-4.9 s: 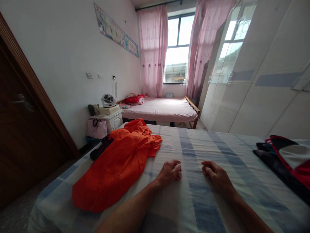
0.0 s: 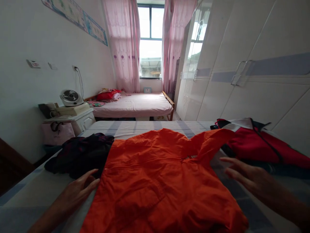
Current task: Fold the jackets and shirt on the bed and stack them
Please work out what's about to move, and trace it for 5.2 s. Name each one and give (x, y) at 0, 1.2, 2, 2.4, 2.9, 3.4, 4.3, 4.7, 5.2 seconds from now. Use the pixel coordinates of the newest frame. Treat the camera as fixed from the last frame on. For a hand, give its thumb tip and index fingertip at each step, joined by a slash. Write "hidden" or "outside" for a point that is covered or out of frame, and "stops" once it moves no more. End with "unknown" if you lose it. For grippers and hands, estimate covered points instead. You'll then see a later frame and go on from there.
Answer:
orange hooded jacket: (160, 184) (160, 180) (161, 180) (160, 179) (158, 165) (162, 124) (171, 160) (173, 164) (172, 165)
left hand: (101, 178)/(100, 171) (122, 147)/(124, 148) (122, 148)/(124, 148) (122, 145)/(124, 146) (117, 127)/(118, 127) (117, 114)/(120, 113) (123, 162)/(124, 161) (125, 169)/(123, 163) (131, 144)/(126, 145)
right hand: (227, 173)/(220, 163) (192, 144)/(188, 143) (192, 144)/(188, 144) (192, 140)/(187, 141) (187, 124)/(185, 125) (208, 116)/(209, 117) (219, 168)/(215, 167) (221, 176)/(220, 175) (185, 157)/(181, 154)

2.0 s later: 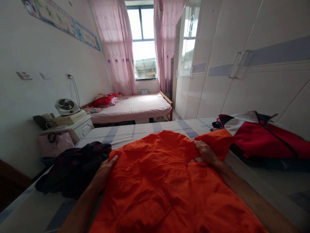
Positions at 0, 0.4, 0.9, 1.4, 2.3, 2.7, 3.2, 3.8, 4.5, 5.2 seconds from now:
orange hooded jacket: (165, 188) (164, 187) (161, 171) (160, 126) (174, 166) (176, 169) (175, 170) (173, 171) stops
left hand: (120, 156)/(122, 156) (119, 154)/(122, 154) (113, 134)/(113, 134) (109, 121)/(113, 120) (120, 174)/(122, 171) (123, 181)/(122, 173) (130, 151)/(125, 151) (122, 145)/(122, 147) (145, 169)/(145, 159) unknown
right hand: (195, 144)/(190, 144) (194, 140)/(189, 141) (187, 124)/(186, 125) (210, 113)/(210, 115) (227, 171)/(223, 169) (231, 179)/(229, 177) (189, 160)/(184, 157) stops

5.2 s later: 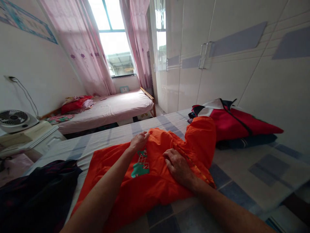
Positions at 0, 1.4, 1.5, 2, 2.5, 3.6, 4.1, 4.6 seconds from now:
orange hooded jacket: (153, 173) (150, 175) (152, 175) (150, 174) (146, 176) (154, 174) (148, 178) (150, 173)
right hand: (167, 159)/(163, 158) (183, 167)/(178, 156) (182, 165)/(176, 158) (184, 169)/(180, 168) (186, 181)/(175, 179) (171, 132)/(173, 135) unknown

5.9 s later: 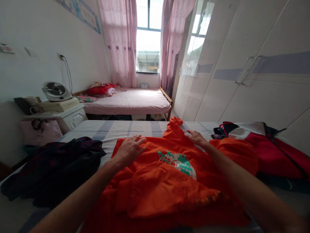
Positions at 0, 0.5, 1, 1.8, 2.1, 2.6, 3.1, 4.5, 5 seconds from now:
orange hooded jacket: (170, 181) (166, 180) (173, 186) (177, 186) (174, 186) (172, 189) (178, 200) (166, 187) (167, 190)
left hand: (144, 148)/(146, 141) (128, 144)/(130, 144) (114, 171)/(121, 170) (109, 171)/(113, 173) (140, 180)/(141, 162) (141, 183)/(142, 168) (167, 184)/(187, 172) (131, 160)/(130, 154) (152, 169)/(153, 158)
right hand: (185, 133)/(185, 131) (180, 131)/(179, 131) (207, 162)/(202, 156) (209, 178)/(202, 170) (208, 153)/(207, 159) (199, 151)/(194, 145) (200, 214)/(188, 216) (193, 146)/(189, 149) (179, 158)/(174, 146)

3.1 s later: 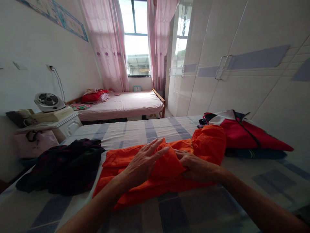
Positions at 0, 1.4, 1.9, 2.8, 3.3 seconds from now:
orange hooded jacket: (162, 170) (157, 168) (158, 169) (159, 167) (155, 168)
left hand: (154, 161)/(168, 150) (126, 150)/(126, 146) (144, 155)/(145, 147) (145, 160)/(142, 151) (145, 160)/(142, 151)
right hand: (177, 175)/(169, 178) (178, 135)/(176, 138) (166, 144)/(162, 136) (212, 137)/(218, 132) (193, 177)/(185, 174)

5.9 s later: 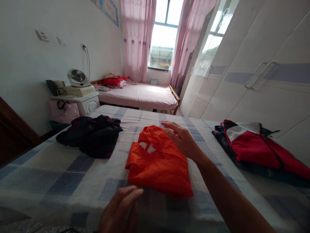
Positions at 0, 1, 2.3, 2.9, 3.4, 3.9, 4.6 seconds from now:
orange hooded jacket: (160, 163) (161, 165) (169, 151) (166, 152) (165, 152) (165, 155) (160, 144)
right hand: (163, 134)/(156, 127) (174, 139)/(175, 146) (189, 144)/(189, 139) (180, 140)/(178, 139) (182, 140)/(180, 141) (182, 140)/(180, 140) (191, 134)/(185, 137)

